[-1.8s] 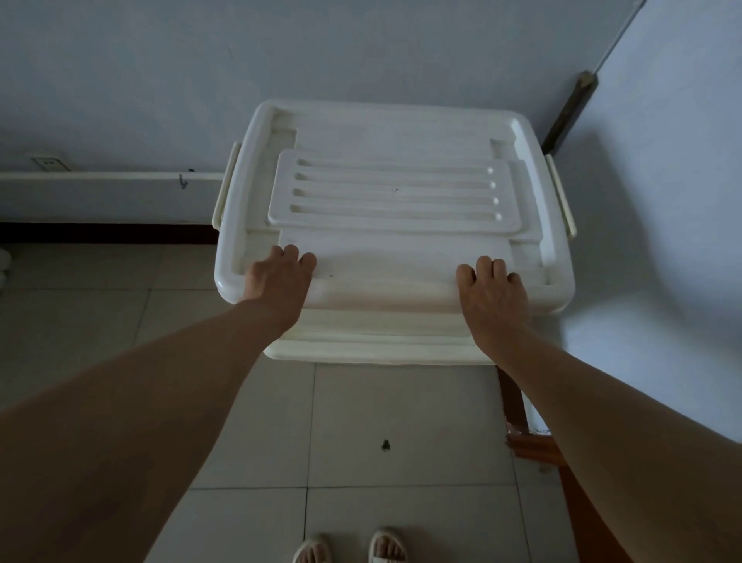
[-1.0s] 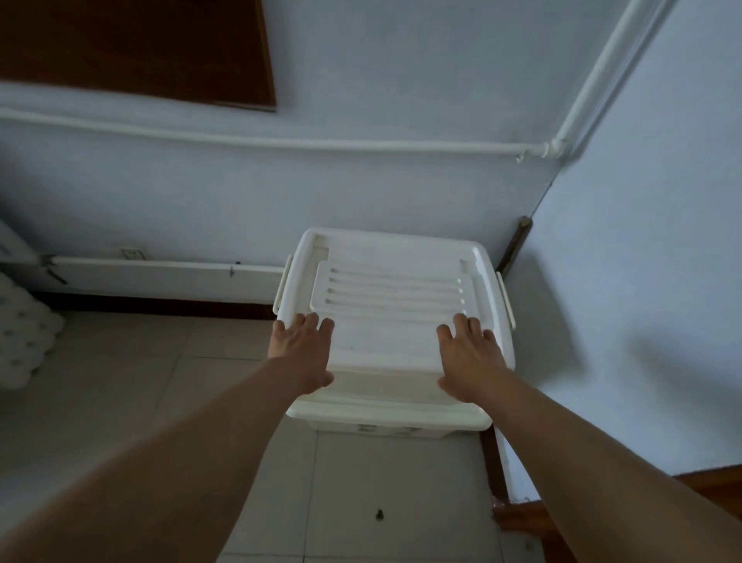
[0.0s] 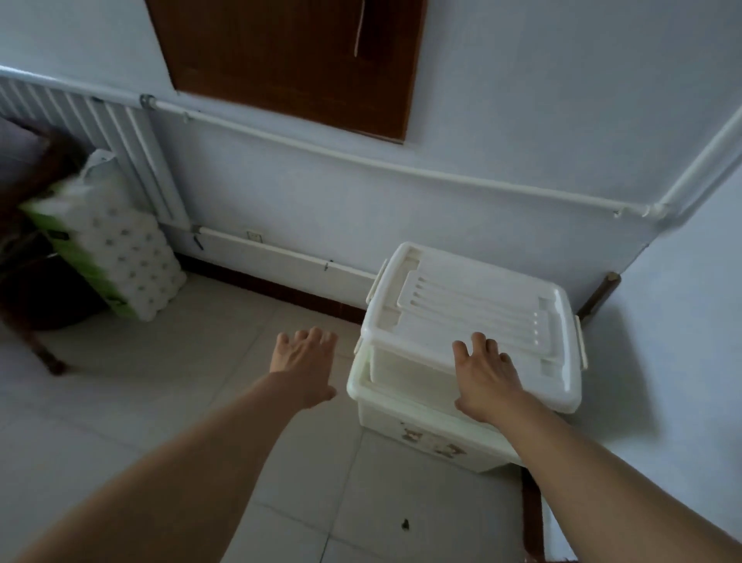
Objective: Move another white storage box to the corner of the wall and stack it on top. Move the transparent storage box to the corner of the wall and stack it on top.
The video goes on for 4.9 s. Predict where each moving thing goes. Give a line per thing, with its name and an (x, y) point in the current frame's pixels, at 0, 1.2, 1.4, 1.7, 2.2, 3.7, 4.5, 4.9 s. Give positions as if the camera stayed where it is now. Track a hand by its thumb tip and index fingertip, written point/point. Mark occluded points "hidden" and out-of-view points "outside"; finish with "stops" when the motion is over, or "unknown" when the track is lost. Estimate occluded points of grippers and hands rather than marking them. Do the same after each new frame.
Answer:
right hand: (467, 392)/(459, 347) outside outside outside outside outside outside outside

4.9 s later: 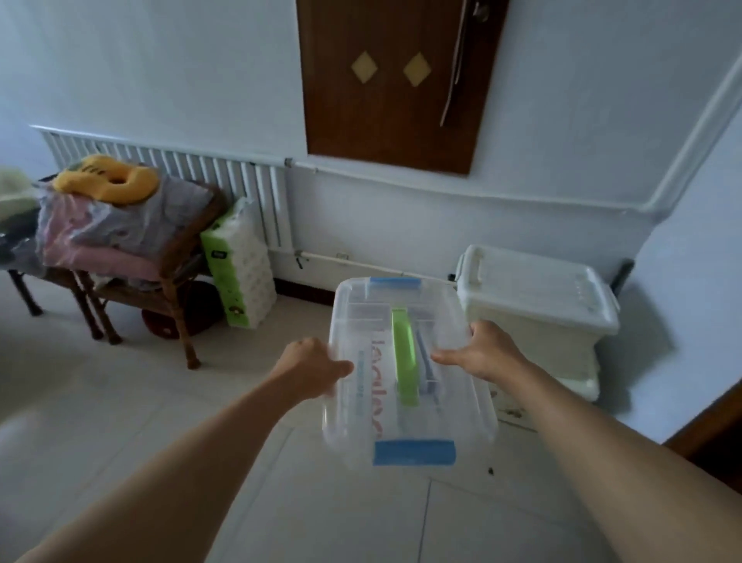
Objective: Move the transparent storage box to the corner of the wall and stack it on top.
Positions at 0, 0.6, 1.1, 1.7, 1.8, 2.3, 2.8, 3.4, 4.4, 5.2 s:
transparent storage box with green handle: (406, 366) (596, 266) (623, 231) (605, 245) (603, 247) (598, 254) (599, 253) (600, 251) (607, 243) hidden
left hand: (350, 361)/(337, 369) (555, 254)/(546, 256) (589, 224)/(580, 224) (577, 244)/(565, 245) (575, 247)/(562, 249) (572, 255)/(557, 255) (574, 262)/(559, 264) (575, 260)/(559, 263) (559, 251)/(529, 247) (409, 346)/(377, 358)
right hand: (426, 350)/(458, 340) (613, 257)/(634, 260) (637, 228)/(654, 233) (620, 245)/(628, 246) (619, 247)/(626, 247) (611, 256)/(624, 255) (623, 263)/(626, 269) (623, 263)/(625, 269) (603, 247)/(621, 245) (444, 317)/(444, 301)

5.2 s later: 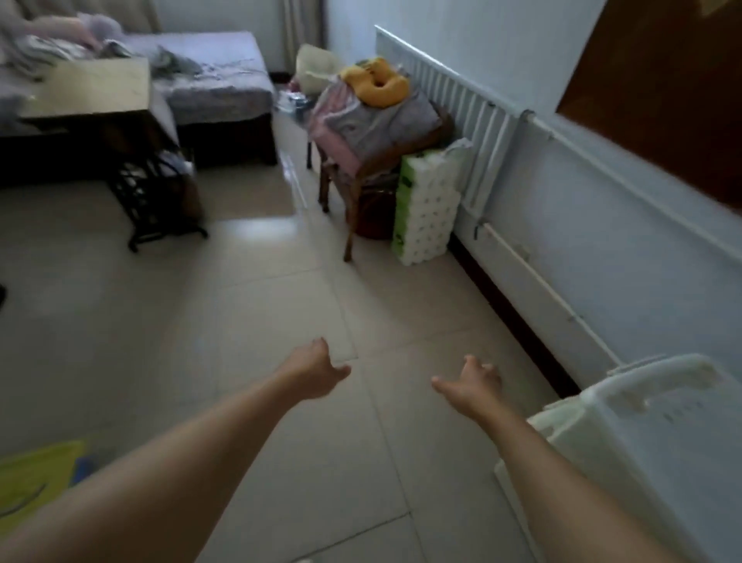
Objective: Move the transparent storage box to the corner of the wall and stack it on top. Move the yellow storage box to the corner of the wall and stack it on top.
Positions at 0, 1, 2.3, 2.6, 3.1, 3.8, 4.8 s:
yellow-lidded storage box with blue handle: (35, 484) (35, 484) (35, 484) (35, 484) (35, 484) (11, 502) outside
left hand: (348, 361)/(320, 344) outside outside outside outside (9, 473)/(20, 458) outside
right hand: (430, 374)/(470, 362) outside outside outside outside outside/(9, 548) outside

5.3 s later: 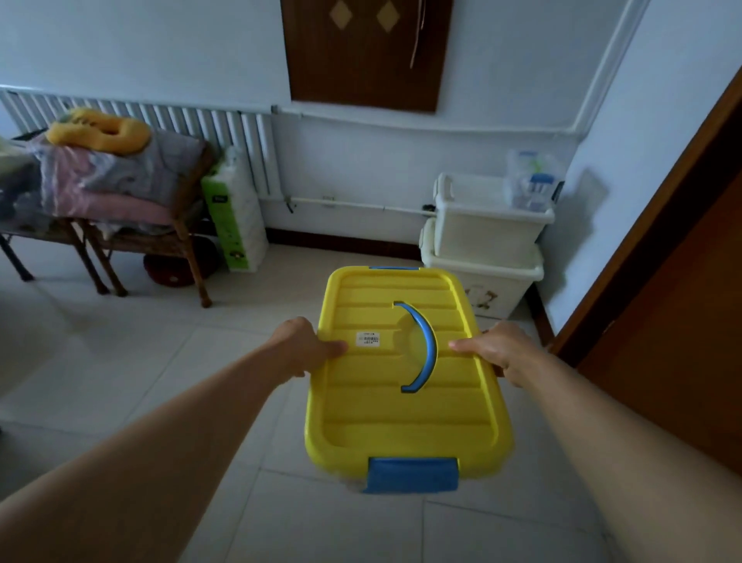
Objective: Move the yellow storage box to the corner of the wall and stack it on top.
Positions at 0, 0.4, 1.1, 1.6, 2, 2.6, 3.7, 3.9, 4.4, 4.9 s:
yellow-lidded storage box with blue handle: (400, 366) (456, 233) (480, 154) (485, 137) (487, 143) (481, 158) (481, 153) stops
left hand: (350, 342)/(317, 346) (413, 216)/(387, 227) (453, 143)/(437, 148) (464, 129)/(452, 131) (469, 139)/(460, 137) (463, 155)/(455, 152) (466, 158)/(454, 161) (466, 160)/(455, 164) (461, 167)/(456, 173) (463, 166)/(456, 172)
right hand: (444, 349)/(463, 348) (491, 220)/(510, 224) (501, 142)/(515, 148) (502, 128)/(516, 135) (502, 138)/(512, 144) (496, 155)/(506, 160) (499, 161)/(504, 157) (501, 171)/(502, 164) (509, 185)/(501, 175) (506, 173)/(499, 166)

